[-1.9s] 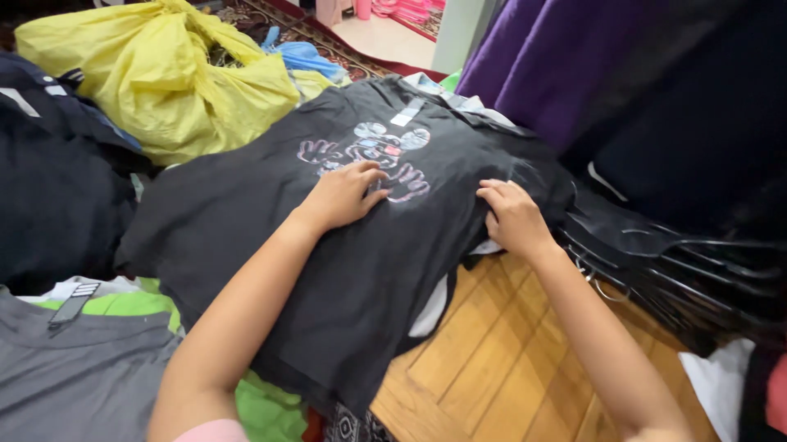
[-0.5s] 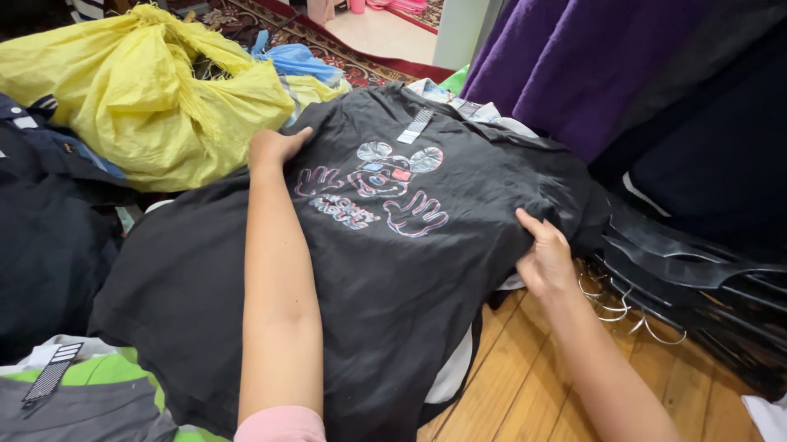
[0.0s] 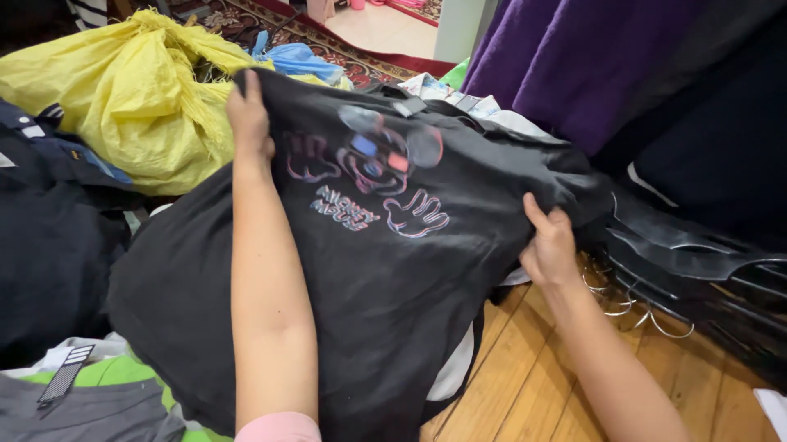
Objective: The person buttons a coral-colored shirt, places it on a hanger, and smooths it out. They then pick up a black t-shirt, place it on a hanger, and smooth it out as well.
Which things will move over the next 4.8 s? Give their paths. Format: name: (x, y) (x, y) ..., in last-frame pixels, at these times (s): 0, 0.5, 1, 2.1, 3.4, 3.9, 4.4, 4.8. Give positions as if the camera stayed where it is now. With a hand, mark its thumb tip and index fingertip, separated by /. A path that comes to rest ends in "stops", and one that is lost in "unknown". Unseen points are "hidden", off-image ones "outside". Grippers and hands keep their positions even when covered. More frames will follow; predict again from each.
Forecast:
black Mickey Mouse t-shirt: (344, 239) (349, 275) (405, 374) outside outside outside outside outside
black plastic hanger: hidden hidden hidden hidden (673, 263) outside outside outside
left hand: (250, 73)/(257, 75) (309, 156)/(289, 156) (348, 235)/(331, 234) (554, 314)/(565, 275) (609, 302)/(618, 294) (603, 291)/(634, 291) (563, 305)/(579, 296) (564, 328)/(554, 318)
right hand: (527, 196)/(524, 182) (454, 258)/(454, 267) (625, 402)/(609, 394) (705, 398)/(717, 365) (714, 285)/(718, 266) outside outside outside

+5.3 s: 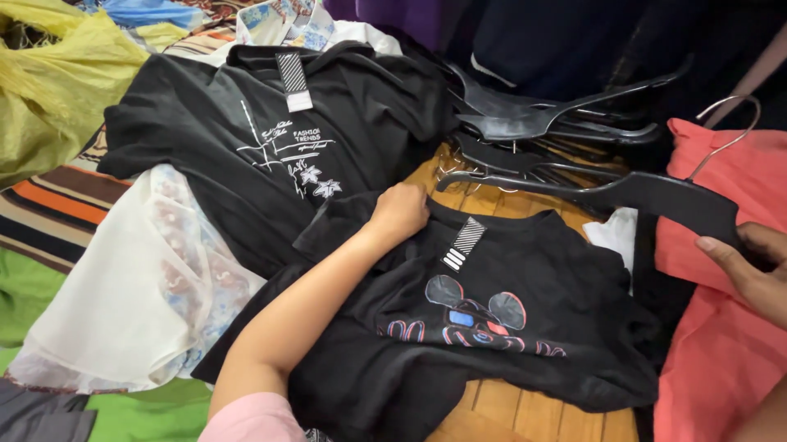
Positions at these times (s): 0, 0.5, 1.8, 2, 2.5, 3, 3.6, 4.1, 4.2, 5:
black Mickey Mouse t-shirt: (457, 331) (459, 329) (467, 325) (471, 324) (474, 324) (476, 325) (469, 322) (462, 317) (462, 314) (479, 300)
black plastic hanger: (670, 203) (652, 212) (557, 205) (566, 206) (536, 225) (530, 201) (483, 140) (476, 131) (471, 126) (482, 153)
left hand: (418, 202)/(417, 203) (412, 211)/(425, 194) (473, 187)/(474, 153) (447, 185)/(425, 181) (489, 225)/(476, 199) (479, 208)/(458, 187) (445, 165)/(418, 157) (438, 156)/(398, 162) (435, 154)/(396, 161) (436, 169)/(393, 171)
right hand: (702, 236)/(742, 270) (683, 245)/(717, 274) (576, 244)/(613, 263) (582, 244)/(618, 261) (556, 252)/(582, 240) (501, 267)/(502, 240) (525, 293)/(532, 279) (530, 330)/(522, 303) (553, 303)/(540, 293) (691, 206)/(692, 238)

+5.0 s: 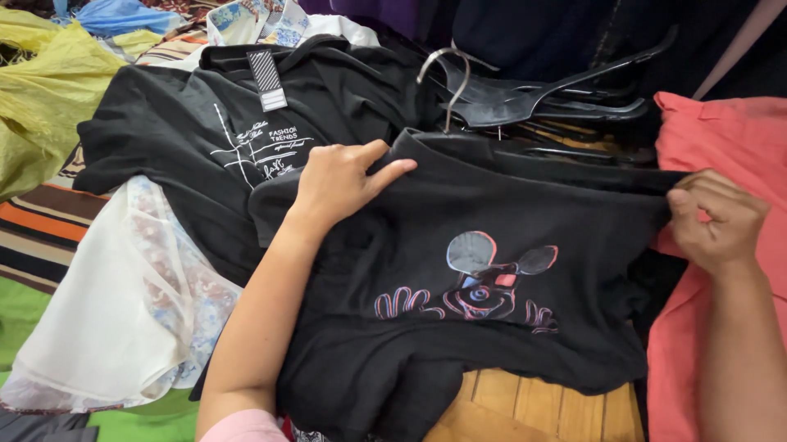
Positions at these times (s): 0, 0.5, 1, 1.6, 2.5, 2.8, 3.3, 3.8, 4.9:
black Mickey Mouse t-shirt: (461, 295) (460, 300) (461, 301) (459, 301) (459, 297) (459, 293) (462, 292) (456, 286) (453, 277)
black plastic hanger: (455, 145) (479, 169) (479, 173) (512, 152) (521, 121) (519, 124) (517, 107) (497, 124) (478, 74)
left hand: (409, 165)/(367, 169) (427, 179)/(395, 174) (429, 184)/(403, 175) (389, 158)/(386, 147) (364, 140)/(342, 129) (361, 142)/(339, 128) (356, 143)/(336, 132) (333, 128)/(316, 120) (340, 92)/(331, 102)
right hand: (671, 183)/(675, 215) (605, 225)/(618, 194) (607, 218)/(599, 207) (626, 207)/(632, 193) (671, 191)/(665, 199) (694, 200)/(676, 211) (681, 181)/(694, 193) (646, 180)/(656, 178) (632, 209)/(640, 188)

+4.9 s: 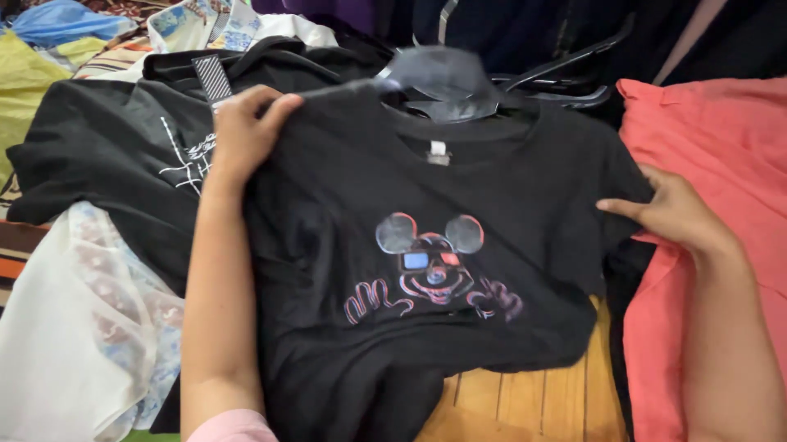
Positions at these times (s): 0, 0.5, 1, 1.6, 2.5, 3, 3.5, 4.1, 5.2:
black Mickey Mouse t-shirt: (430, 280) (424, 264) (417, 260) (416, 261) (417, 262) (421, 255) (410, 265) (424, 268) (413, 233)
black plastic hanger: (438, 71) (410, 41) (402, 46) (398, 52) (393, 50) (395, 41) (413, 87) stops
left hand: (298, 97)/(290, 107) (274, 87)/(268, 102) (278, 90)/(267, 103) (278, 91)/(268, 103) (283, 89)/(272, 103) (294, 94)/(266, 103) (266, 130)/(242, 131) (353, 247)/(343, 227) (285, 243)/(236, 246)
right hand: (603, 198)/(610, 177) (704, 157)/(710, 166) (597, 179)/(610, 168) (614, 168)/(623, 168) (561, 207)/(563, 200) (555, 193)/(567, 196) (539, 243)/(533, 230) (603, 197)/(600, 193) (545, 232)/(563, 240)

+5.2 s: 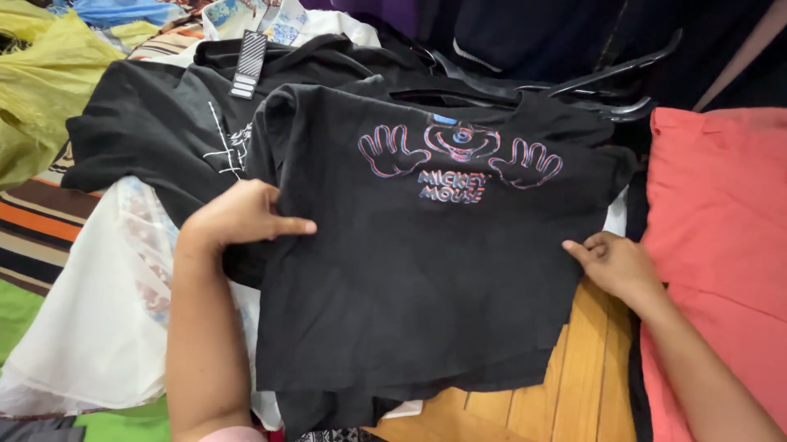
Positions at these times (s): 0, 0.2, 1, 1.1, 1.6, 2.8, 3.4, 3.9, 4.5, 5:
black Mickey Mouse t-shirt: (437, 233) (439, 232) (452, 205) (451, 206) (453, 224) (447, 261) (444, 254) (462, 245) (586, 273) (743, 318)
black plastic hanger: (455, 90) (455, 90) (455, 90) (455, 90) (455, 90) (454, 106) (420, 63) (415, 40) (594, 19) outside
left hand: (313, 230)/(267, 229) (311, 251)/(263, 243) (298, 183)/(281, 197) (308, 205)/(295, 208) (263, 214)/(261, 219) (383, 120)/(353, 107) (368, 97)/(338, 101) (354, 86)/(335, 82) (476, 65)/(458, 53) (753, 91)/(728, 74)
right hand: (568, 244)/(586, 255) (570, 244)/(596, 257) (609, 222)/(627, 193) (592, 246)/(598, 205) (766, 195)/(753, 187) (577, 272)/(592, 266) (595, 325)/(588, 303) (649, 314)/(648, 286) outside outside

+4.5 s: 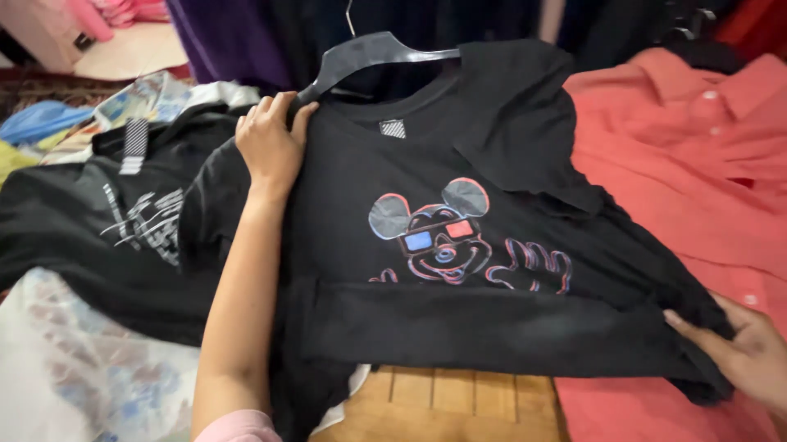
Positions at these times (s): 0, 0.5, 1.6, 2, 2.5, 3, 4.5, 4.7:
black Mickey Mouse t-shirt: (455, 252) (621, 255) (672, 275) (673, 276) (663, 287) (706, 274) (750, 385) (724, 361)
black plastic hanger: (363, 53) (605, 30) (698, 83) stops
left hand: (314, 105)/(298, 99) (535, 72)/(515, 63) (655, 207)/(644, 201) (660, 202)/(665, 166) (646, 193)/(649, 160) (601, 286)/(634, 259) outside (607, 410)/(581, 396)
right hand: (669, 317)/(662, 294) outside outside outside outside (735, 263)/(734, 237) unknown

